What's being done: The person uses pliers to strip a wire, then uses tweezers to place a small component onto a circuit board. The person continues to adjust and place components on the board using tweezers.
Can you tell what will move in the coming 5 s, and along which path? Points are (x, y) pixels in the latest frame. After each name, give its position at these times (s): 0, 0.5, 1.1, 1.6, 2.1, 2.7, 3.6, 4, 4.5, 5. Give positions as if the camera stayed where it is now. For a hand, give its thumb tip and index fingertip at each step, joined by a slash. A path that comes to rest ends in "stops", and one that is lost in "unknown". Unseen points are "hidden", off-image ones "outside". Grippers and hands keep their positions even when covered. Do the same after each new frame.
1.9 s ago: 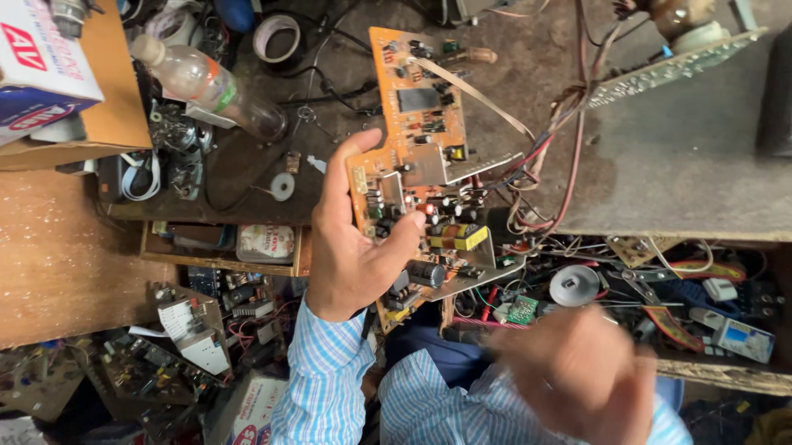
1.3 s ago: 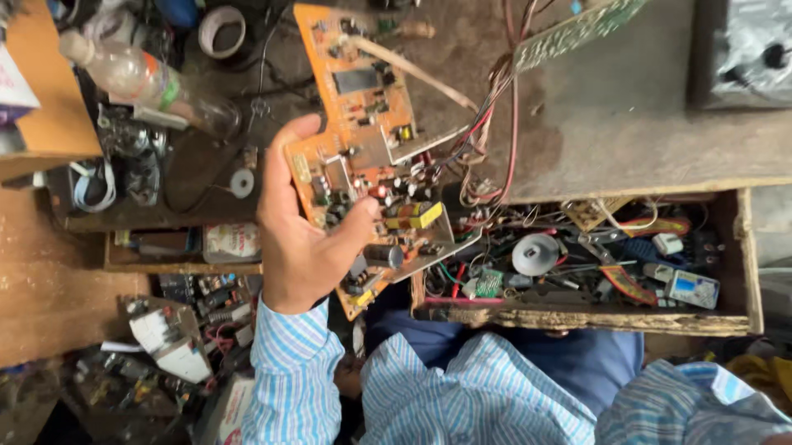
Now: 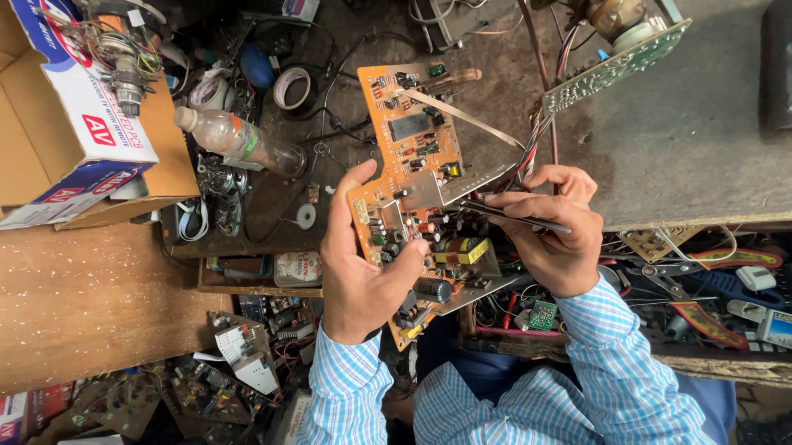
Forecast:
orange circuit board: (431, 208) (429, 207) (430, 207) (427, 205) (415, 208) (404, 207) (407, 211) (458, 215) (483, 209) (471, 208)
metal tweezers: (514, 216) (510, 216) (506, 213) (499, 212) (483, 211) (466, 212) (454, 208) (467, 213) (590, 258) (752, 317)
left hand: (416, 242)/(374, 164) (415, 242)/(373, 164) (418, 244)/(374, 163) (413, 242)/(371, 165) (400, 243)/(361, 169) (391, 241)/(352, 171) (386, 244)/(351, 189) (426, 250)/(405, 212) (448, 251)/(438, 232) (413, 245)/(400, 239)
right hand: (495, 217)/(507, 209) (495, 213)/(506, 213) (488, 206)/(498, 208) (485, 204)/(494, 205) (474, 207)/(477, 207) (468, 211)/(457, 207) (466, 208)/(437, 200) (479, 214)/(448, 207) (482, 210)/(468, 199) (706, 323)/(751, 316)

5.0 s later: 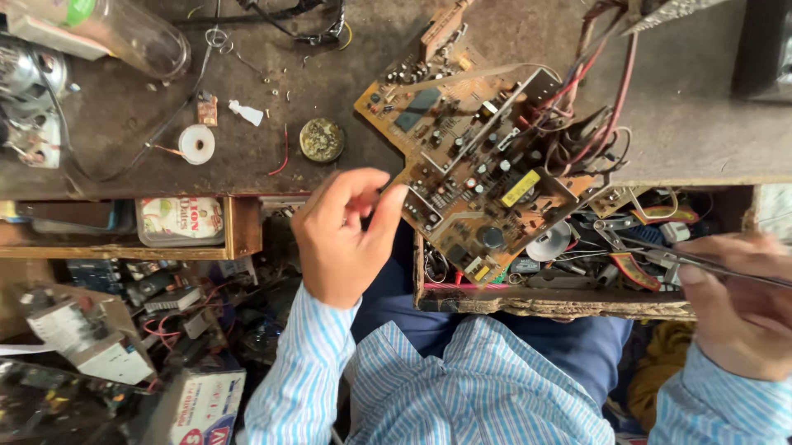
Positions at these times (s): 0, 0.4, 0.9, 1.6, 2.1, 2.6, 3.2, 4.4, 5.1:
orange circuit board: (480, 148) (503, 153) (489, 161) (493, 161) (474, 167) stops
metal tweezers: (718, 266) (685, 271) (672, 274) (676, 273) (713, 285) (691, 355) (647, 310) (577, 288) (641, 357)
left hand: (398, 192)/(380, 182) (469, 156)/(490, 134) (460, 166)/(477, 147) (464, 158)/(479, 145) (511, 261)/(519, 247) (541, 326)/(549, 318) (509, 345)/(494, 340) (512, 351)/(502, 341) (601, 324)/(601, 300)
right hand: (671, 271)/(721, 266) (666, 276)/(689, 274) (653, 274)/(679, 272) (654, 270)/(680, 261) (718, 297)/(717, 304) (677, 378)/(692, 346) (625, 297)/(649, 313) (588, 300)/(556, 277) (621, 373)/(642, 327)

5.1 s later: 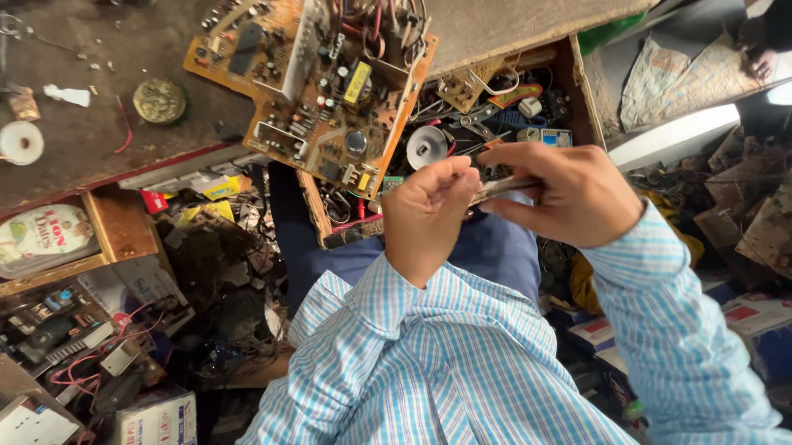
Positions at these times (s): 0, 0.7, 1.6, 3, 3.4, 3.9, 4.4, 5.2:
metal tweezers: (505, 187) (529, 227) (513, 216) (514, 219) (554, 222) (568, 191) (545, 168) (487, 180)
small black transistor: hidden (462, 182) (484, 210) (486, 214) (477, 197) (462, 184) (445, 171) (437, 174)
left hand: (473, 177)/(470, 160) (450, 182)/(461, 167) (472, 202)/(482, 180) (477, 205)/(489, 184) (475, 200)/(476, 169) (464, 190)/(464, 157) (446, 178)/(441, 145) (441, 182)/(438, 154)
right hand: (497, 210)/(496, 157) (511, 223)/(523, 208) (502, 217)/(515, 205) (497, 211)/(511, 207) (535, 210)/(546, 203) (580, 196)/(577, 176) (547, 191)/(566, 158) (481, 183)/(490, 166)

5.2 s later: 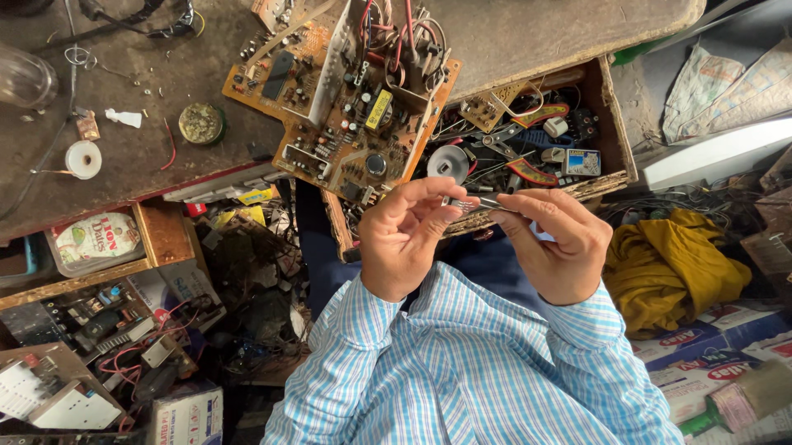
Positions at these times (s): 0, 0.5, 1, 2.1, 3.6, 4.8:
metal tweezers: (501, 208) (496, 211) (494, 210) (497, 210) (577, 156) (539, 160)
small black transistor: (450, 201) (453, 203) (453, 204) (454, 204) (401, 184) (460, 185)
left hand: (454, 210)/(452, 182) (459, 211)/(457, 186) (459, 212)/(457, 185) (458, 211)/(458, 188) (404, 194)/(404, 174) (338, 185)/(338, 161)
right hand: (495, 211)/(505, 194) (490, 213)/(499, 198) (489, 211)/(496, 198) (490, 209)/(499, 198) (523, 181)/(543, 157) (515, 175)/(537, 170)

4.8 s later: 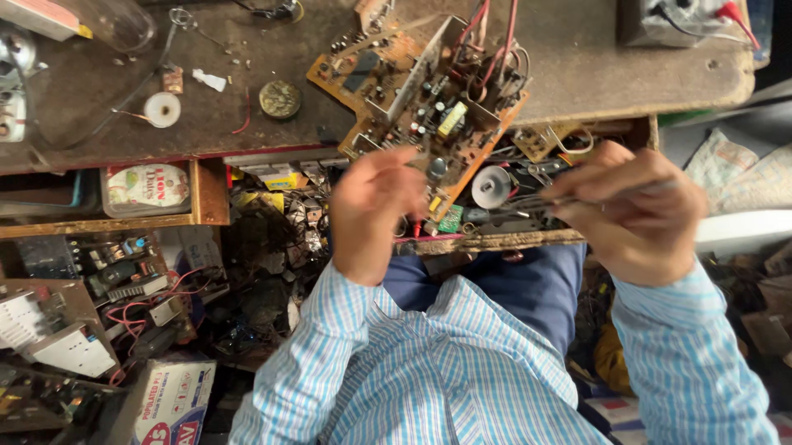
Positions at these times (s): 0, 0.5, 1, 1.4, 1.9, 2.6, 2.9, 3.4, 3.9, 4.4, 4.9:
orange circuit board: (421, 94) (419, 95) (416, 92) (344, 50) (348, 6) (362, 8) (363, 13) (359, 16) (362, 20) (365, 20) (368, 20)
metal tweezers: (600, 194) (629, 193) (598, 160) (561, 79) (491, 16) (478, 22) (474, 19) (464, 23) (461, 28) (461, 34) (459, 39)
small black transistor: (520, 204) (537, 205) (504, 182) (456, 108) hidden hidden hidden hidden hidden hidden hidden
left hand: (403, 182)/(402, 162) (366, 144)/(384, 134) (386, 132)/(375, 125) (337, 97)/(299, 64) (337, 51)/(311, 8) (357, 49)/(329, 1) (354, 46)/(328, 8) (352, 42)/(326, 8) (355, 53)/(330, 20) (356, 52)/(331, 14) (360, 49)/(336, 8)
right hand: (573, 204)/(598, 202) (593, 196)/(635, 194) (575, 168)/(609, 157) (524, 102)/(549, 88) (441, 48)/(467, 49) (430, 59)/(452, 52) (421, 53)/(447, 53) (419, 62)/(440, 58) (418, 66)/(439, 62) (414, 72)/(433, 64) (413, 77)/(432, 69)

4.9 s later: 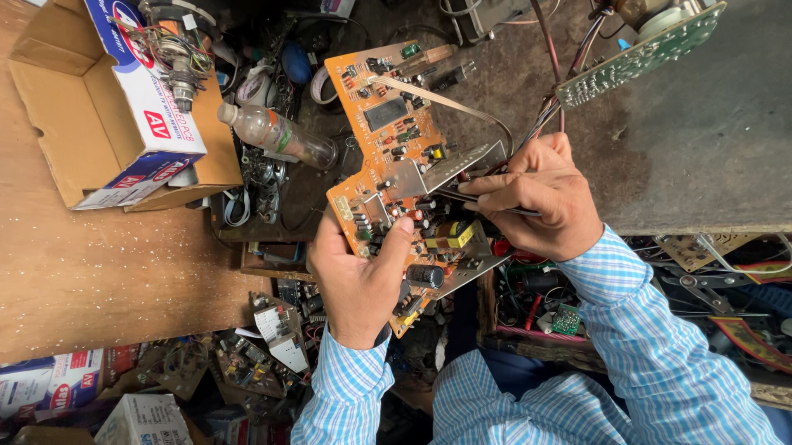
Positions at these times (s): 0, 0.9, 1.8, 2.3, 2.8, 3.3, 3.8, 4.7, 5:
metal tweezers: (490, 203) (479, 195) (618, 305) (637, 301) stops
left hand: (402, 218)/(385, 191) (402, 220)/(384, 193) (399, 215)/(382, 188) (409, 224)/(388, 195) (409, 225)/(388, 196) (409, 228)/(390, 199) (413, 229)/(390, 206) (417, 229)/(392, 208) (419, 230)/(396, 210)
right hand: (478, 213)/(489, 211) (470, 204)/(478, 200) (622, 283)/(633, 220) (469, 228)/(471, 206) (453, 263)/(469, 232) (450, 261)/(463, 229) (454, 201)/(476, 196) (455, 192)/(485, 175) (453, 188)/(483, 177)

